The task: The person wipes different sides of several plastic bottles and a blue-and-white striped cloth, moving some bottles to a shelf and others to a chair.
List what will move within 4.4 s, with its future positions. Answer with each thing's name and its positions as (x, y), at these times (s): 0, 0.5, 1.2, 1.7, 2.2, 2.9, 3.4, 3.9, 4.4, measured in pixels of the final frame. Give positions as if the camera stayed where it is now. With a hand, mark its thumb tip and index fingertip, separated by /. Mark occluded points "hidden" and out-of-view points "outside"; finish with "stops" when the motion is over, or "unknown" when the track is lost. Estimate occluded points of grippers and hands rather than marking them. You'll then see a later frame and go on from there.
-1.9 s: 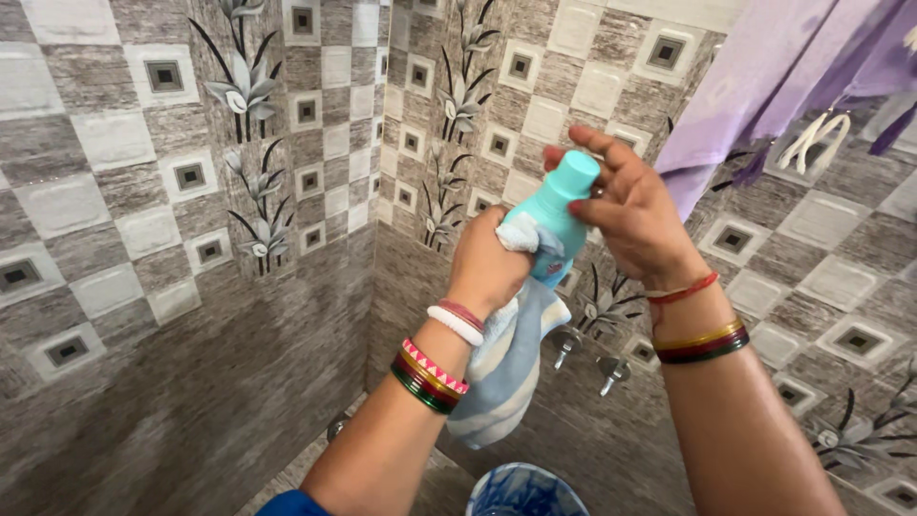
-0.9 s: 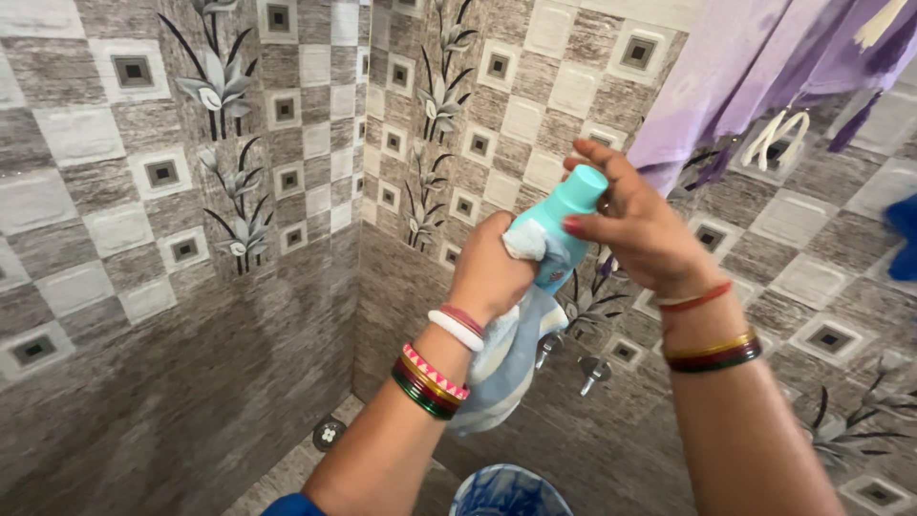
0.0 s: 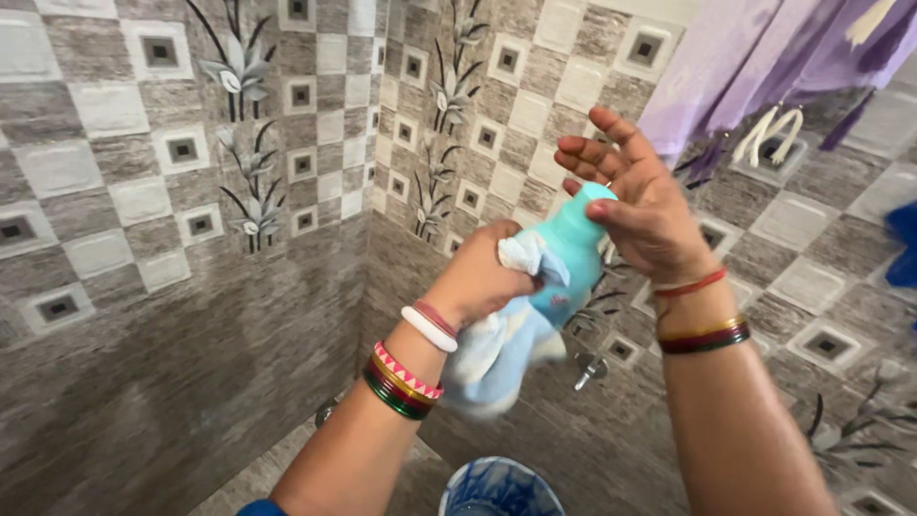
turquoise detergent bottle: (567, 255) (564, 266) (495, 195) (540, 195) (502, 235) outside outside outside outside
blue-and-white striped cloth: (502, 337) (513, 361) (486, 325) (532, 240) (551, 274) (487, 34) outside outside outside
left hand: (537, 282)/(534, 253) (551, 282)/(526, 254) (508, 211)/(513, 203) (524, 170)/(514, 205) (524, 157)/(522, 165) outside outside outside outside
right hand: (579, 202)/(586, 124) (536, 160)/(560, 173) (479, 288)/(488, 205) (528, 150)/(588, 106) (556, 185)/(542, 140) outside outside outside outside

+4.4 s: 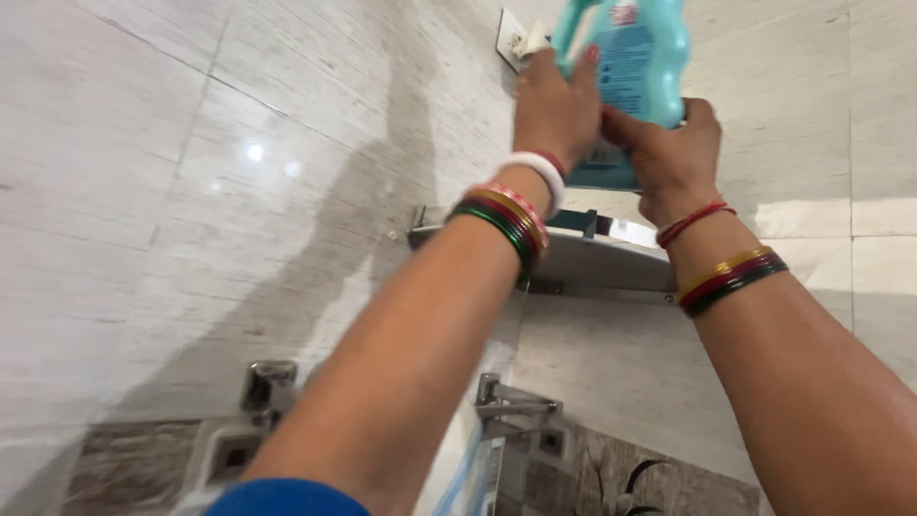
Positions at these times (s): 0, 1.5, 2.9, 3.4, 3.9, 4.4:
turquoise detergent bottle: (630, 72) (589, 186) (563, 169) (613, 164) stops
left hand: (592, 49)/(558, 54) (594, 206)/(585, 219) (594, 190)/(579, 184) (602, 190)/(596, 143) (590, 281)/(579, 200) (554, 308)/(545, 221)
right hand: (607, 109)/(648, 99) (636, 227)/(648, 242) (599, 190)/(597, 182) (605, 177)/(616, 134) (608, 273)/(642, 201) (588, 288)/(615, 216)

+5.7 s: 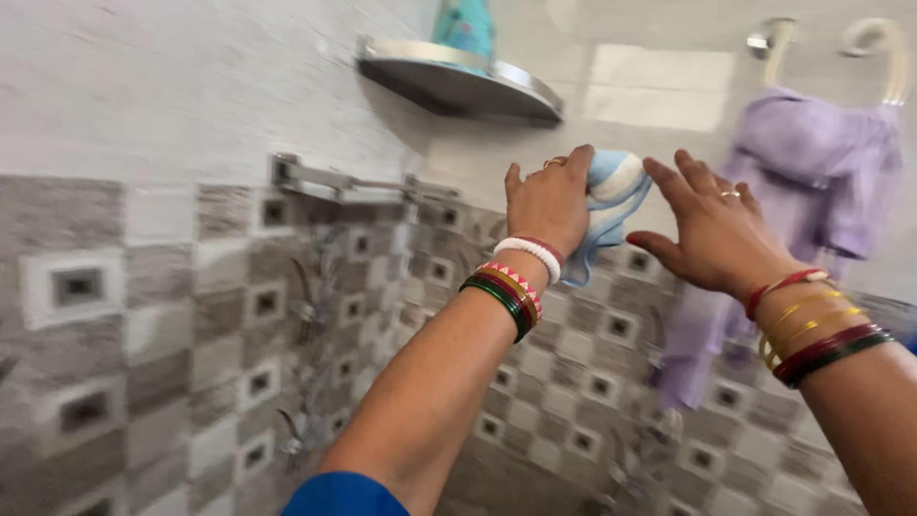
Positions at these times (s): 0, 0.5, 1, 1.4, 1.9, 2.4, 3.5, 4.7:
blue-and-white striped cloth: (602, 208) outside hidden hidden hidden hidden hidden hidden
left hand: (571, 185)/(585, 153) outside outside unknown
right hand: (631, 238)/(654, 159) outside outside unknown

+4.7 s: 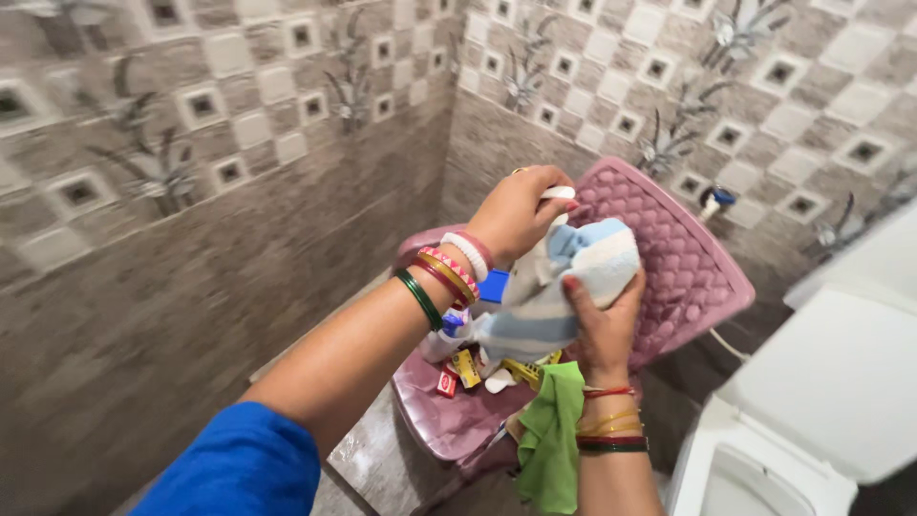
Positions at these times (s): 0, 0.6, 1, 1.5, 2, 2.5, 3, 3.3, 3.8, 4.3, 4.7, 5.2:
blue-and-white striped cloth: (562, 287) (396, 322) (328, 303) (179, 292) (142, 258) (360, 262) (402, 366) hidden hidden hidden hidden hidden
white pump bottle: (542, 251) (422, 241) (350, 278) (220, 297) (206, 299) (263, 222) (193, 197) outside outside (8, 312) (4, 297) (22, 308)
left hand: (574, 202)/(567, 191) (475, 196)/(453, 158) (379, 216)/(379, 182) (262, 273)/(218, 185) (225, 264)/(211, 219) (279, 252)/(267, 194) (211, 216)/(190, 165) (45, 236)/outside outside (19, 313)/outside (24, 296)/(1, 296) (46, 295)/(58, 300)
right hand: (566, 280)/(615, 248) (408, 247)/(513, 198) (383, 195)/(383, 171) (247, 184)/(260, 159) (242, 196)/(281, 147) (389, 251)/(391, 216) (229, 161)/(210, 142) outside outside outside (1, 299)/outside outside

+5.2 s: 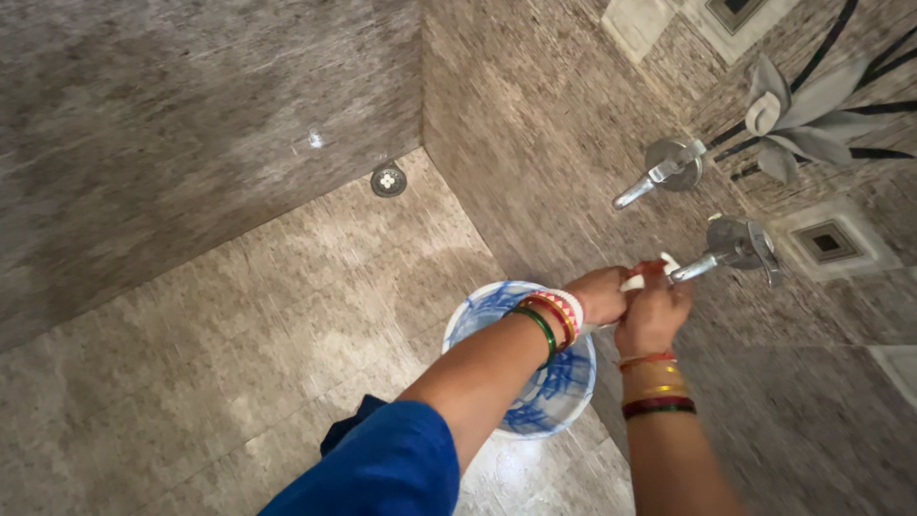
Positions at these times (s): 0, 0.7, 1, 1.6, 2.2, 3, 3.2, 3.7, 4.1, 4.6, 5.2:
white pump bottle: (630, 284) (636, 281) (637, 286) (626, 287) (615, 312) (659, 302) (630, 315) (627, 305) (617, 298) (604, 299) (631, 302)
left hand: (649, 299)/(640, 298) (626, 301)/(638, 276) (641, 302)/(649, 267) (665, 250)/(662, 246) (626, 298)/(604, 313) (636, 315)/(649, 269) (645, 322)/(634, 284) (642, 323)/(626, 293) (607, 325)/(616, 305) (637, 313)/(653, 268) (607, 336)/(610, 291)
right hand: (654, 264)/(663, 257) (658, 272)/(649, 259) (667, 272)/(666, 252) (622, 292)/(657, 257) (654, 280)/(658, 264) (652, 266)/(667, 271) (643, 275)/(656, 269) (641, 255)/(638, 274) (634, 257)/(625, 278) (665, 253)/(662, 259) (667, 261)/(664, 259)

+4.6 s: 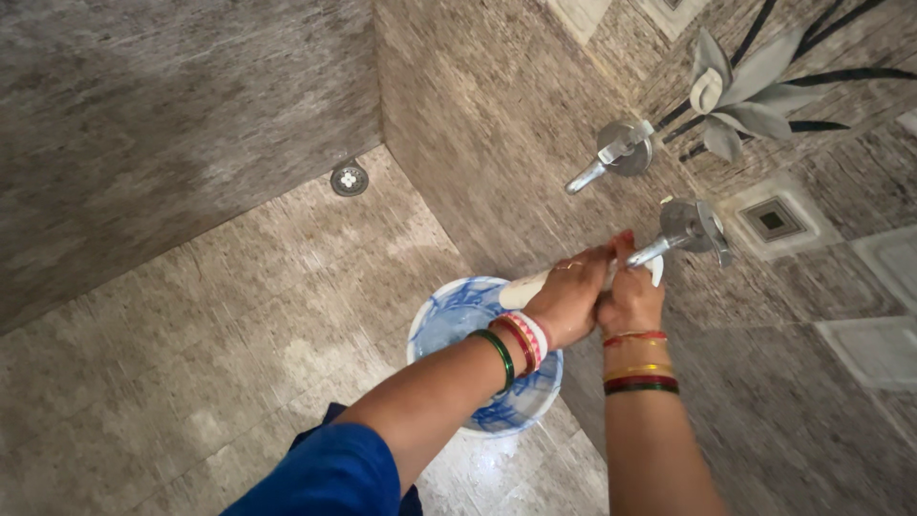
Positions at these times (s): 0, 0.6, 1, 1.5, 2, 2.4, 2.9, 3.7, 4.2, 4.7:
white pump bottle: (566, 284) (593, 285) (576, 258) (535, 225) (591, 236) (656, 237) (700, 270) (484, 162) (505, 241) (605, 331)
chrome tap with lever handle: (689, 228) (689, 228) (689, 228) (622, 221) hidden hidden hidden hidden hidden (444, 209)
left hand: (598, 295)/(611, 250) (571, 320)/(572, 275) (560, 275)/(559, 250) (542, 236)/(540, 196) (615, 227)/(620, 150) (711, 226)/(691, 128) (782, 274)/(781, 143) (528, 262)/(531, 31) (515, 324)/(607, 134) (582, 403)/(688, 256)
right hand: (624, 235)/(621, 241) (626, 243)/(624, 241) (605, 260)/(615, 246) (607, 238)/(614, 238) (597, 250)/(626, 199) (719, 284)/(765, 211) (781, 168)/outside outside/(669, 97) (524, 233)/(684, 1) (631, 365)/outside

